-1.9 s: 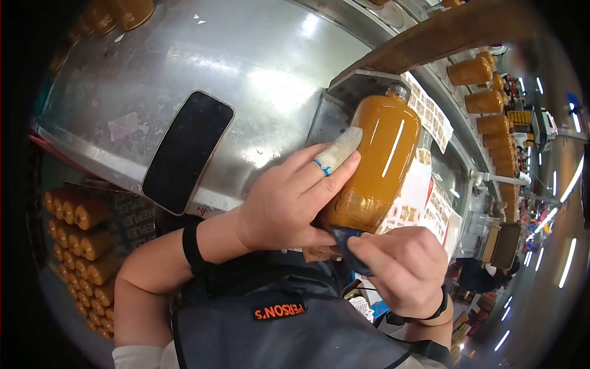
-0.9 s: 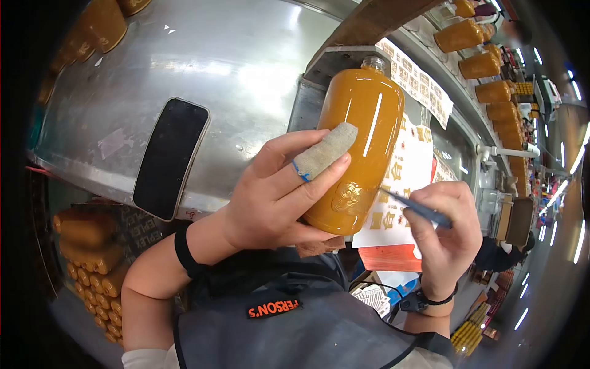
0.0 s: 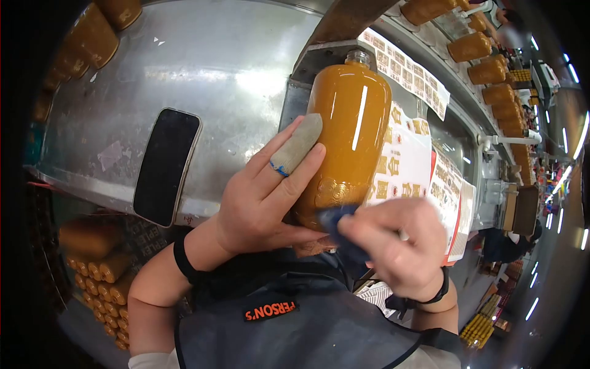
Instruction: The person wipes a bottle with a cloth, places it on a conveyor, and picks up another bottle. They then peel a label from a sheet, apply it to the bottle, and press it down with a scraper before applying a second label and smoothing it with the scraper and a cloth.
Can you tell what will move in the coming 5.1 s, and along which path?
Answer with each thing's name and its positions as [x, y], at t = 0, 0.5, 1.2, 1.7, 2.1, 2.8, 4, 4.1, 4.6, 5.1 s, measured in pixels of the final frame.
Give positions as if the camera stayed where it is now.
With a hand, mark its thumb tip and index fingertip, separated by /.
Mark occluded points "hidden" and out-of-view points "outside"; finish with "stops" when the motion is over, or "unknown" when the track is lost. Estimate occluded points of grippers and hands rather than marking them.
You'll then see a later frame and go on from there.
dark blue scraper: [343, 231] [371, 205] [357, 213] [346, 232] [346, 233] [416, 175] [360, 239] [346, 251] [387, 186] [342, 232]
left hand: [321, 224]/[326, 147] [316, 227]/[313, 142] [319, 224]/[311, 132] [307, 229]/[303, 130] [308, 223]/[308, 124] [304, 221]/[315, 123] [308, 220]/[305, 111] [306, 222]/[303, 112] [308, 224]/[305, 116] [308, 227]/[305, 114]
right hand: [359, 248]/[345, 225] [376, 233]/[369, 207] [373, 231]/[367, 206] [362, 247]/[353, 227] [365, 248]/[356, 226] [401, 193]/[407, 173] [368, 242]/[359, 238] [353, 252]/[347, 251] [385, 197]/[387, 175] [360, 240]/[349, 218]

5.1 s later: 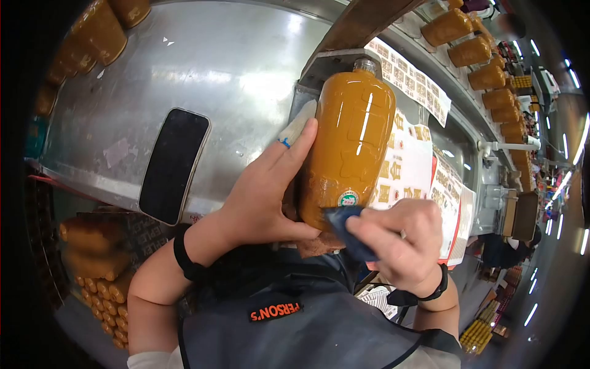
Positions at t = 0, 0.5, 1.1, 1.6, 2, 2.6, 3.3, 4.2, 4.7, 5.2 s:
amber glazed bottle: [350, 148] [349, 149] [349, 149] [342, 148] [341, 148] [346, 151] [330, 147] [334, 149] [339, 148] [339, 148]
dark blue scraper: [348, 231] [362, 215] [410, 199] [393, 198] [409, 174] [403, 217] [484, 198] [436, 160] [436, 221] [438, 189]
gold character label with red logo: [413, 196] [413, 196] [413, 196] [413, 196] [413, 196] [413, 196] [413, 196] [413, 196] [411, 196] [413, 173]
left hand: [314, 227]/[315, 117] [316, 229]/[317, 118] [313, 220]/[319, 116] [316, 216]/[337, 138] [328, 218]/[343, 154] [327, 219]/[335, 133] [316, 225]/[300, 120] [317, 218]/[304, 114] [321, 227]/[306, 118] [321, 220]/[307, 116]
right hand: [365, 240]/[356, 217] [374, 231]/[368, 206] [395, 201]/[409, 183] [382, 207]/[391, 191] [400, 181]/[407, 168] [397, 224]/[407, 207] [497, 177]/[484, 185] [426, 134]/[426, 129] [420, 203]/[428, 187] [425, 170]/[436, 153]

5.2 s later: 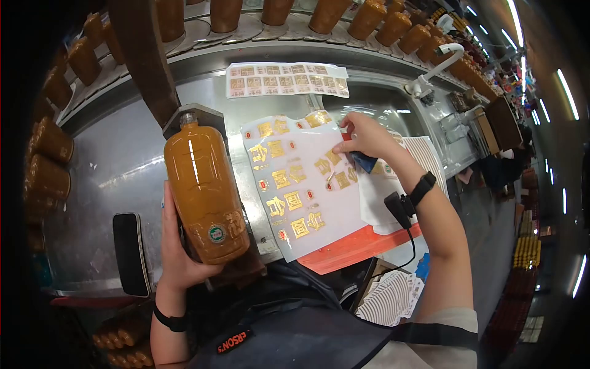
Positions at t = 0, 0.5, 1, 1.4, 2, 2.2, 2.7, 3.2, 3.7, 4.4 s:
amber glazed bottle: [206, 192] [207, 193] [206, 193] [205, 192] [205, 193] [203, 193] [185, 197] [196, 191] stops
dark blue scraper: [363, 161] [363, 154] [357, 140] [359, 143] [364, 115] [360, 111] [251, 188] [237, 186] [234, 182] [232, 183]
gold character label with red logo: [329, 161] [332, 156] [338, 135] [337, 135] [344, 109] [341, 109] [184, 188] [191, 182] [187, 175] [187, 176]
left hand: [227, 253]/[168, 185] [226, 252]/[165, 184] [225, 255]/[164, 183] [225, 254]/[163, 182] [226, 253]/[162, 182] [223, 257]/[163, 180] [191, 239]/[160, 162] [204, 200]/[159, 152] stops
right hand: [335, 152]/[344, 129] [333, 147]/[342, 137] [338, 118]/[345, 123] [336, 126]/[342, 129] [351, 98]/[353, 99] [344, 95]/[348, 93] [198, 159]/[204, 154] [193, 162]/[200, 155] stops

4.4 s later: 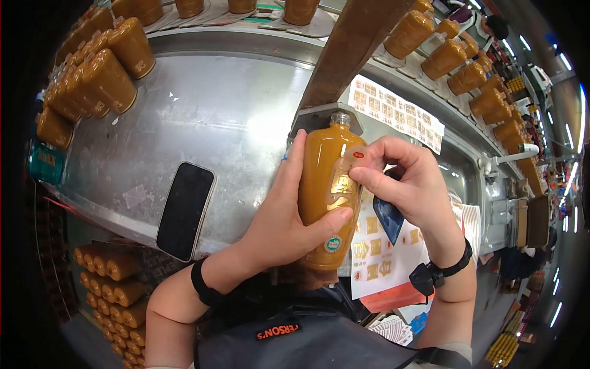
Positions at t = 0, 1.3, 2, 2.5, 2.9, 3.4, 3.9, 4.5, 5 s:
dark blue scraper: [388, 216] [384, 224] [399, 207] [392, 207] [391, 206] [391, 205] [389, 205] [385, 202] [383, 208]
left hand: [334, 212]/[298, 135] [330, 155]/[321, 125] [343, 171]/[342, 159] [348, 167]/[342, 156] [345, 177]/[333, 135] [352, 214]/[302, 130] [352, 214]/[303, 129] [335, 169]/[313, 126] [340, 147]/[337, 126]
right hand: [357, 174]/[360, 171] [360, 178]/[359, 143] [375, 167]/[374, 159] [364, 169]/[367, 165] [362, 168]/[367, 166] [359, 167]/[364, 164] [358, 166]/[363, 164] [361, 155]/[366, 129] [356, 166]/[358, 131]

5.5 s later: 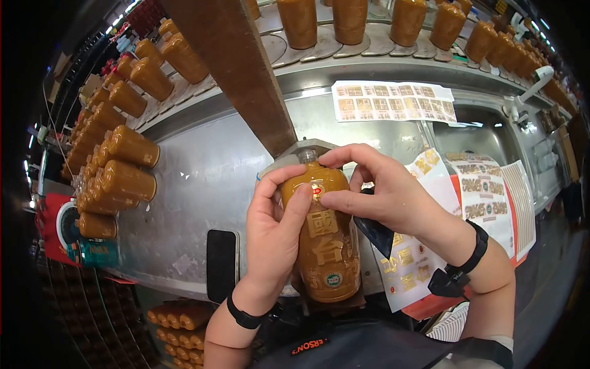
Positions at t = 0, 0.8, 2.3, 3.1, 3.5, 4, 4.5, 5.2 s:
dark blue scraper: [375, 232] [337, 169] [377, 273] [378, 270] [376, 270] [356, 229] hidden hidden
gold character label with red logo: [323, 224] [323, 225] [323, 219] [324, 220] [325, 219] [325, 220] [334, 217] [330, 220]
left hand: [306, 189]/[303, 169] [315, 198]/[302, 166] [331, 253]/[281, 193] [317, 244]/[281, 192] [316, 246]/[280, 190] [324, 258]/[280, 193] [333, 303]/[280, 219] [328, 292]/[281, 217]
right hand: [328, 203]/[326, 166] [330, 174]/[318, 145] [346, 240]/[358, 228] [345, 241]/[355, 218] [345, 243]/[355, 219] [352, 241]/[349, 198] [332, 321]/[312, 313] [326, 330]/[302, 320]

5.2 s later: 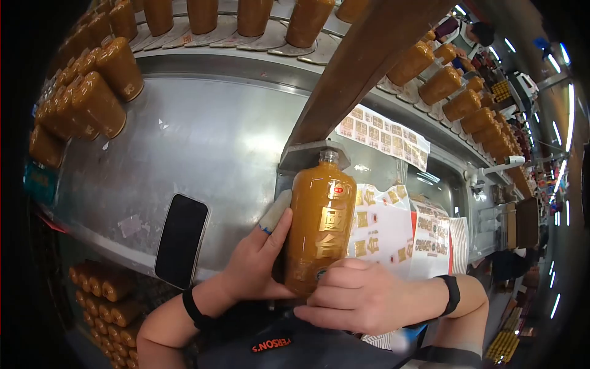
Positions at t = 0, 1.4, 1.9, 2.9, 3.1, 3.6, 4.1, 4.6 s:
amber glazed bottle: [320, 227] [317, 227] [316, 232] [316, 230] [315, 230] [312, 234] [303, 231] [290, 232]
dark blue scraper: hidden [321, 294] [365, 191] [376, 212] [377, 216] [329, 277] [317, 307] [297, 332]
gold character label with red logo: [332, 220] [324, 222] [322, 220] [321, 220] [322, 219] [324, 221] [318, 217] [307, 218]
left hand: [306, 289]/[289, 206] [302, 293]/[287, 210] [302, 295]/[283, 211] [303, 290]/[284, 211] [302, 290]/[282, 208] [300, 292]/[278, 212] [293, 295]/[271, 209] [284, 296]/[257, 207]
right hand: [326, 324]/[306, 314] [334, 286]/[317, 278] [360, 222]/[345, 201] [322, 320]/[313, 323] [372, 220]/[366, 201] [334, 274]/[328, 271] [327, 297]/[322, 290] [302, 330]/[293, 326]

